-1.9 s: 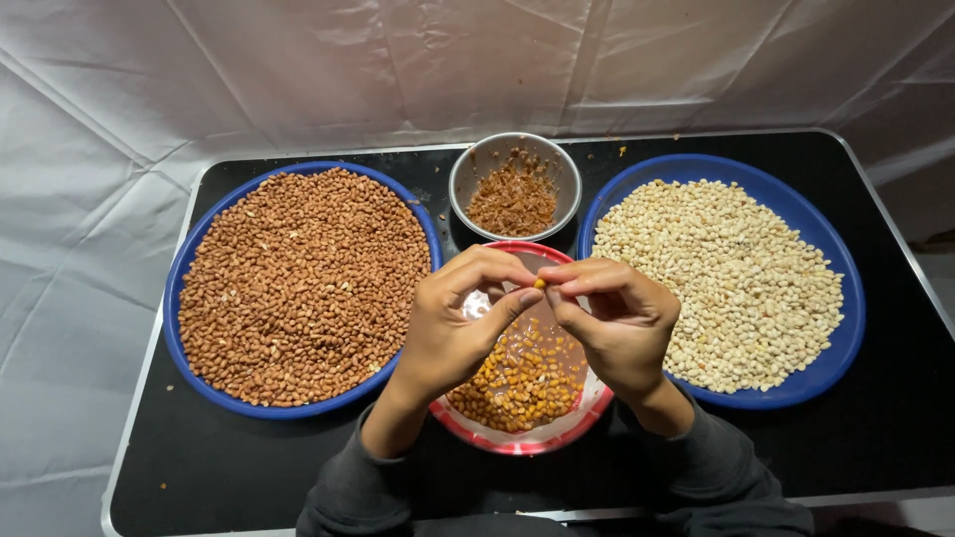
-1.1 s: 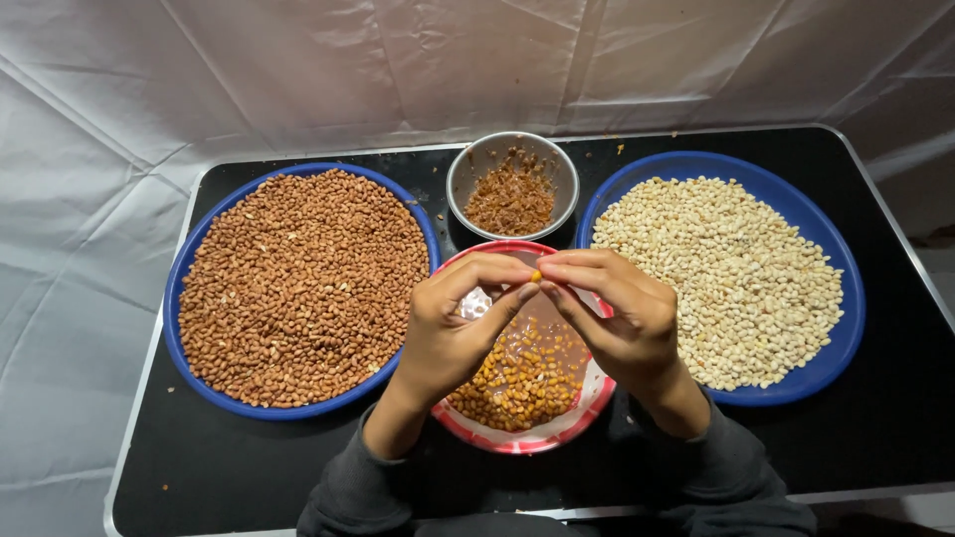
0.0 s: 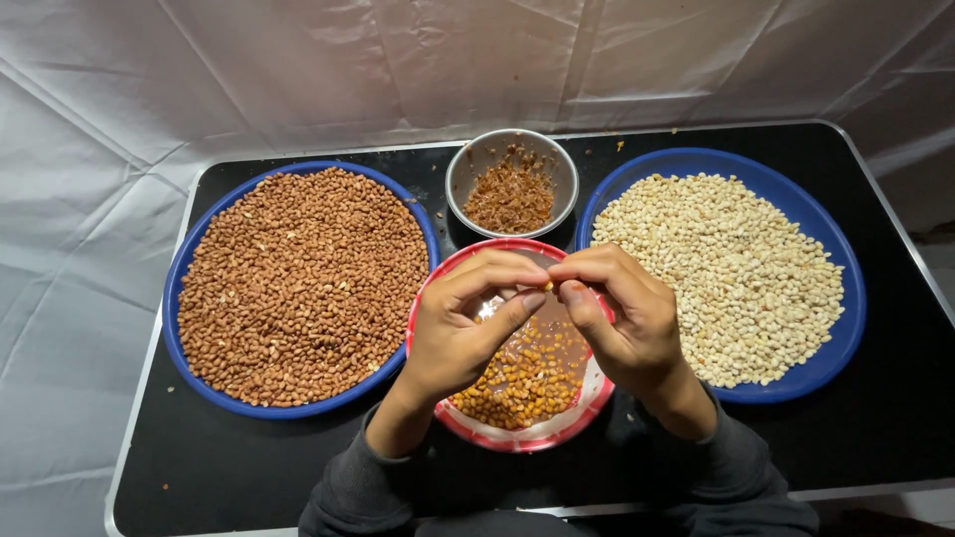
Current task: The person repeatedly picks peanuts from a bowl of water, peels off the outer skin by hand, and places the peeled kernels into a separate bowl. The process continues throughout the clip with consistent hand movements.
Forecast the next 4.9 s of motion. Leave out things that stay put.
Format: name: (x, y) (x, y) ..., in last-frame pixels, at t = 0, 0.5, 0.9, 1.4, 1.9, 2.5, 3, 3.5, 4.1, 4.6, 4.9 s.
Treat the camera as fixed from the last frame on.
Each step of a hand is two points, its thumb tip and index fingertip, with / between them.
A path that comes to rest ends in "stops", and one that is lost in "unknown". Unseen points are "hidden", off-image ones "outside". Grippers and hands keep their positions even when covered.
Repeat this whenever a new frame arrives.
soaked peanut: (548, 285) (549, 279) hidden hidden hidden (564, 286) (558, 283) (563, 287) (569, 296) (566, 289) (555, 283)
left hand: (546, 297)/(547, 275) (551, 294)/(552, 274) (538, 293)/(554, 286) (538, 290)/(561, 287) (544, 298)/(566, 294) (562, 297)/(561, 277) (570, 301)/(560, 271) (566, 302)/(564, 291) (558, 311)/(571, 310) (556, 296)/(562, 275) (542, 279)/(556, 262)
right hand: (569, 282)/(550, 270) (558, 281)/(552, 270) (550, 287)/(542, 277) (555, 285)/(550, 283) (562, 284)/(560, 286) (574, 286)/(573, 291) (581, 278)/(565, 284) (569, 290)/(561, 285) (570, 293)/(565, 299) (567, 288)/(571, 299) (573, 289)/(573, 298)

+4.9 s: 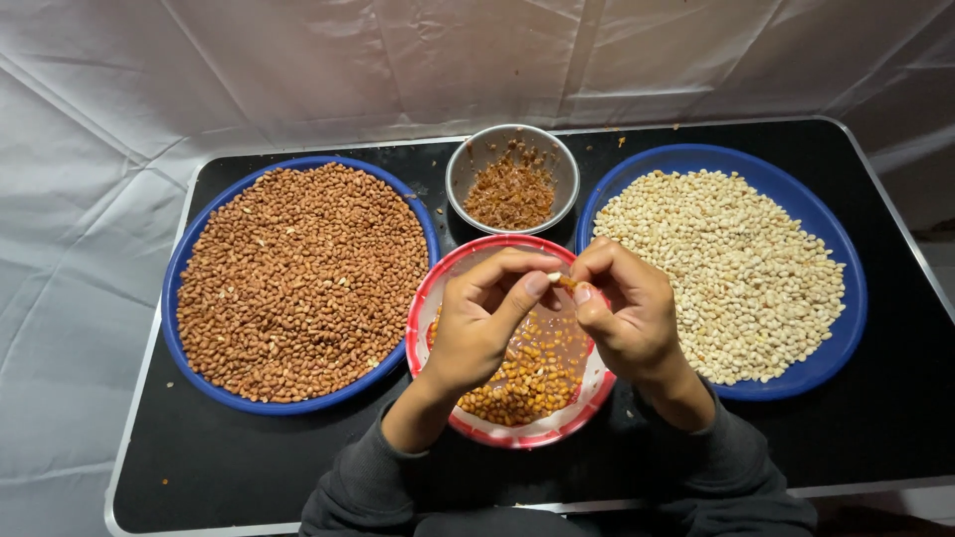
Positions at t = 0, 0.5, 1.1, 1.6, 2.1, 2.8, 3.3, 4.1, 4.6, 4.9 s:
soaked peanut: (555, 277) (496, 237) (443, 223) (441, 223) (501, 240) hidden hidden hidden hidden hidden
brown peanut skin: (569, 283) (589, 238) hidden hidden hidden hidden hidden hidden hidden hidden
left hand: (542, 273)/(556, 256) (479, 237)/(499, 226) (427, 226)/(445, 211) (429, 230)/(443, 209) (508, 251)/(490, 211) (527, 270)/(517, 276) (500, 259)/(499, 251) (481, 257)/(484, 254) stops
right hand: (573, 283)/(574, 292) (601, 221)/(592, 248) (535, 185)/(538, 183) (528, 175)/(527, 163) (521, 252)/(505, 220) (689, 238)/(689, 232) (547, 377)/(533, 371) (704, 245)/(721, 204) (477, 348)/(476, 341) (476, 350)/(471, 340)

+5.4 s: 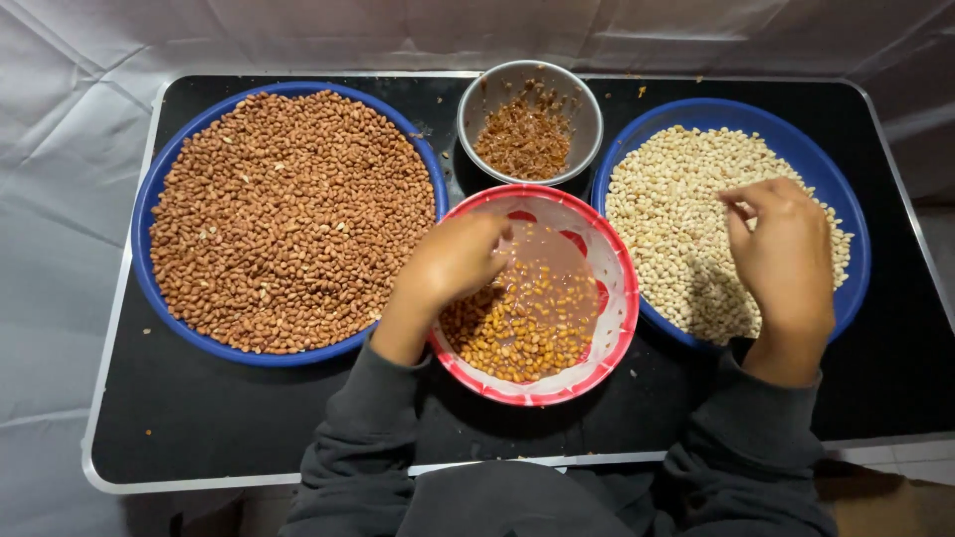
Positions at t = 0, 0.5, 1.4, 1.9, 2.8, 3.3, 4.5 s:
soaked peanut: hidden hidden (564, 209) (588, 210) (601, 223) (595, 220) (604, 237)
left hand: (508, 258)/(508, 240) (502, 292)/(503, 284) (575, 225)/(565, 191) (590, 223)/(582, 201) (597, 228)/(604, 204) (593, 231)/(589, 206) (597, 233)/(605, 219)
right hand: (729, 209)/(721, 196) (667, 230)/(659, 213) (578, 222)/(567, 208) (597, 217)/(588, 212) (601, 225)/(604, 228) (608, 211)/(599, 207) (602, 227)/(600, 227)

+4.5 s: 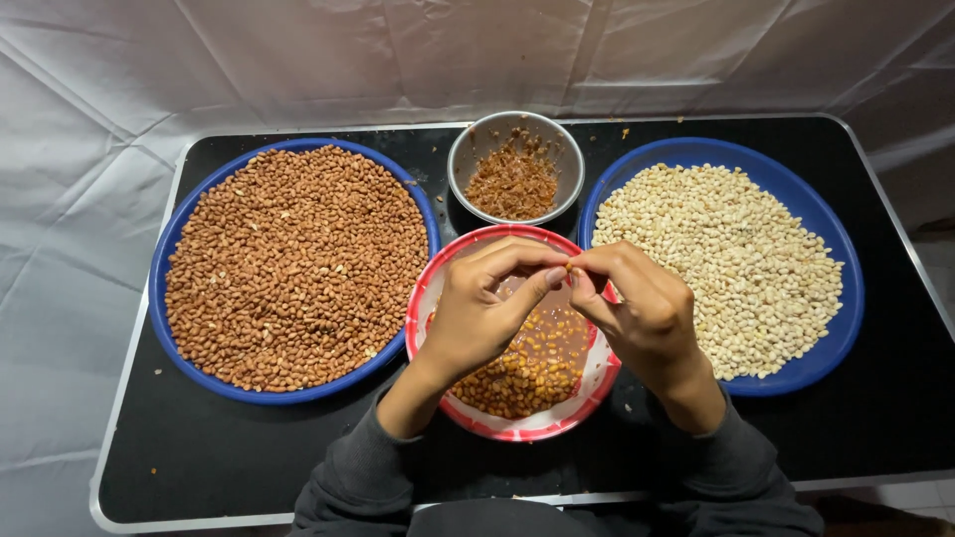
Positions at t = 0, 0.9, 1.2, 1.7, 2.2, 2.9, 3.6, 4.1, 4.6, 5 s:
soaked peanut: (570, 274) (564, 268) (563, 267) (562, 266) (561, 266) (565, 264) (569, 263) (571, 268) (558, 254) (561, 255)
left hand: (562, 271)/(568, 258) (557, 264)/(562, 242) (560, 273)/(562, 254) (564, 277)/(571, 261) (553, 262)/(562, 247) (559, 266)/(569, 250) (562, 269)/(574, 251) (570, 273)/(573, 253) (555, 252)/(563, 231) (562, 261)/(565, 240)

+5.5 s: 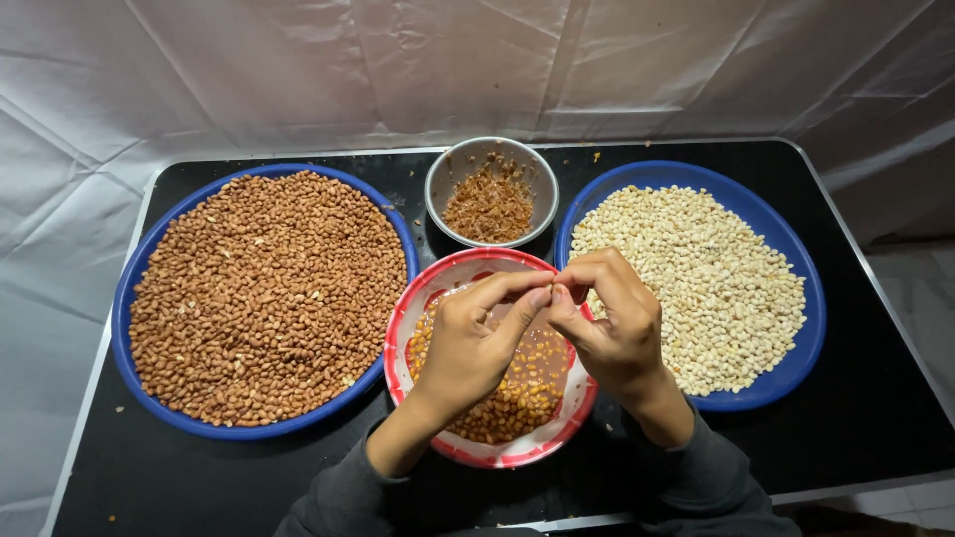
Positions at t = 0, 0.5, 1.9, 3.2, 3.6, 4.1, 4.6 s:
soaked peanut: (551, 288) (492, 260) hidden hidden hidden hidden hidden
left hand: (548, 290)/(556, 275) (498, 267)/(495, 245) (507, 272)/(501, 234) (504, 319)/(507, 302) (534, 320)/(536, 309) (544, 318)/(550, 308) (543, 308)/(550, 297)
right hand: (553, 280)/(554, 282) (601, 258)/(594, 258) (510, 279)/(501, 261) (521, 312)/(511, 298) (537, 320)/(535, 308) (553, 318)/(549, 299) (556, 303)/(549, 294)

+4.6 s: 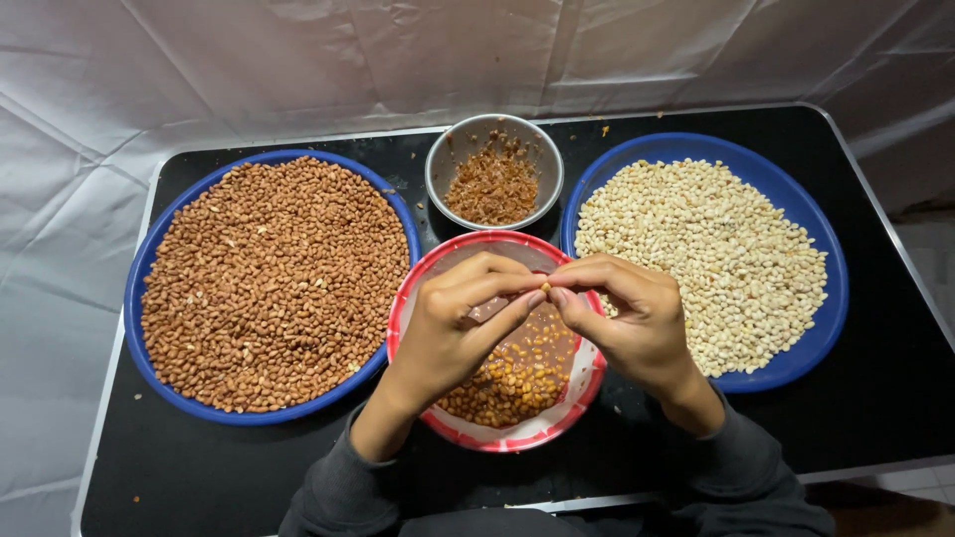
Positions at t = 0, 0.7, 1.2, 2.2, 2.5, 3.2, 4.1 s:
soaked peanut: (546, 288) (548, 288) (550, 288) hidden hidden (559, 304) (554, 285)
left hand: (540, 296)/(547, 284) (541, 305)/(554, 295) (547, 297)/(552, 281) (541, 296)/(556, 290) (544, 299)/(560, 302) (558, 309)/(556, 296) (547, 285)/(553, 274)
right hand: (555, 290)/(548, 281) (554, 296)/(543, 293) (556, 294)/(543, 286) (554, 297)/(546, 290) (561, 300)/(554, 298) (564, 304)/(564, 314) (570, 286)/(557, 285)

